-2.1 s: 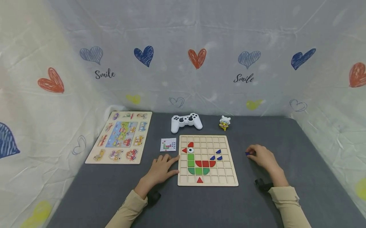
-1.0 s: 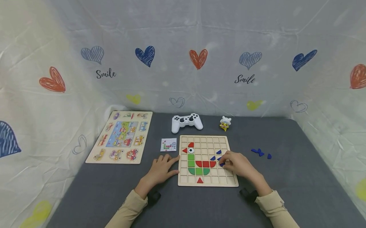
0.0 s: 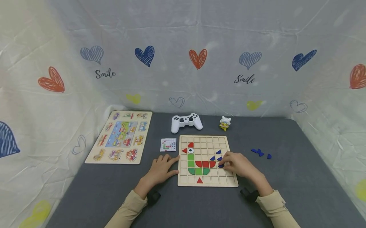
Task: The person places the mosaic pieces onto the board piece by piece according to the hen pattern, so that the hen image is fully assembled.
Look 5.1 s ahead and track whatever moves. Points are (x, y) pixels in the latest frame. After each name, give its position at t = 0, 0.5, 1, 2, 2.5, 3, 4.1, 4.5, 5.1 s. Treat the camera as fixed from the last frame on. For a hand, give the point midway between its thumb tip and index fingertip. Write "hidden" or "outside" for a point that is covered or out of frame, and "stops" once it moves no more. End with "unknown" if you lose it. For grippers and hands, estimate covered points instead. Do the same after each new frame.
small blue mosaic piece: (254, 151) hidden hidden (250, 151) (241, 152) (229, 151) (224, 152) stops
right hand: (220, 166) (233, 160) (247, 155) (250, 151) (240, 152) (228, 153) (226, 153) (237, 153) (253, 152)

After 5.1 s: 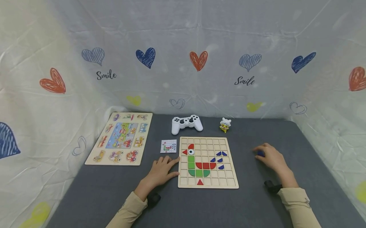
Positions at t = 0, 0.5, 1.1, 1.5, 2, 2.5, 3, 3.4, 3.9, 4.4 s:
small blue mosaic piece: (260, 153) (259, 153) (252, 152) (247, 153) (241, 153) (232, 156) (227, 158) stops
right hand: (254, 154) (256, 154) (251, 153) (247, 154) (241, 154) (231, 158) (226, 160) (225, 161) (229, 160) (245, 161)

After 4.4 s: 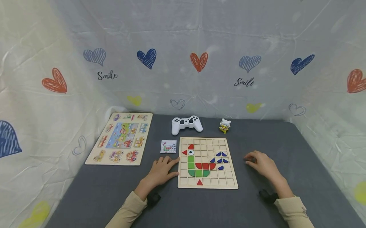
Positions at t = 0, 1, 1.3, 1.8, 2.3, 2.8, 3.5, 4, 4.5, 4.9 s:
small blue mosaic piece: (261, 157) (261, 157) (259, 155) (251, 155) (243, 157) (233, 161) (227, 167) stops
right hand: (244, 161) (261, 160) (258, 157) (251, 158) (242, 158) (231, 163) (226, 170) (228, 167) (245, 160) (259, 159)

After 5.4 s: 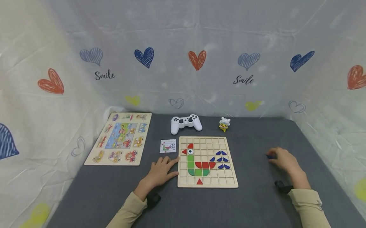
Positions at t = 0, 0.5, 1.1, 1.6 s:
small blue mosaic piece: (269, 156) (264, 157) (247, 156) hidden
right hand: (267, 159) (263, 158) (246, 158) unknown

